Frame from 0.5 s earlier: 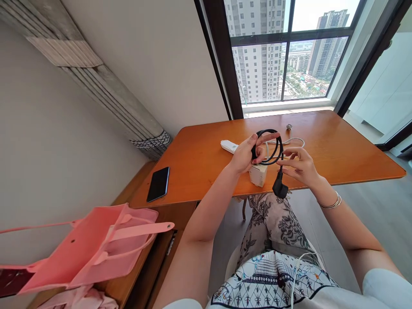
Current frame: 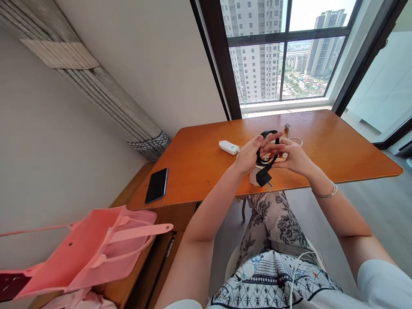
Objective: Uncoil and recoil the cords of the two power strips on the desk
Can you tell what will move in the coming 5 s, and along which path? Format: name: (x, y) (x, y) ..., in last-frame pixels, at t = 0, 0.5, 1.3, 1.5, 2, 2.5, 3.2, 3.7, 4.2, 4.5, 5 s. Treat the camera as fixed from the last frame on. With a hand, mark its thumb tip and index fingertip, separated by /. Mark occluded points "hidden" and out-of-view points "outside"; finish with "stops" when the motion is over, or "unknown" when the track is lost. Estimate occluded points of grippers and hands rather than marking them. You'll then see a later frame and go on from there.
cream power strip with black cord: (257, 174) (258, 174) (256, 177) (258, 179) (274, 180) (285, 185) (288, 186) (282, 185) (281, 184) (279, 184) (276, 184)
left hand: (266, 130)/(278, 134) (260, 128)/(266, 134) (275, 132)/(271, 126) (281, 134)/(277, 130) (272, 142)/(269, 148) (270, 147)/(264, 155) (256, 146)/(262, 156) (259, 144)/(255, 159) (252, 150)/(253, 163) (247, 157)/(252, 168) (251, 161)/(257, 175)
right hand: (268, 166)/(268, 156) (270, 160)/(263, 156) (255, 167)/(265, 148) (259, 164)/(265, 151) (273, 161)/(272, 156) (279, 165)/(277, 163) (283, 162)/(279, 167) (286, 169)/(279, 169) (282, 180)/(279, 169) (277, 173)/(276, 172) (276, 172)/(276, 171)

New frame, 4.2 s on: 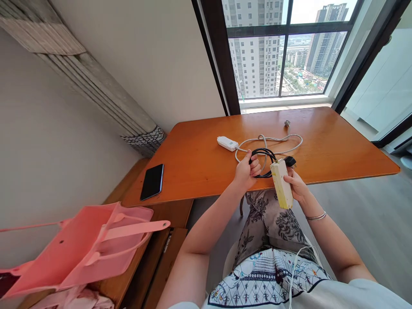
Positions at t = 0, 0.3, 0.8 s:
left hand: (251, 146)/(252, 159) (246, 154)/(251, 165) (250, 157)/(256, 172)
right hand: (282, 177)/(278, 166) (277, 171)/(275, 170) (276, 170)/(275, 169)

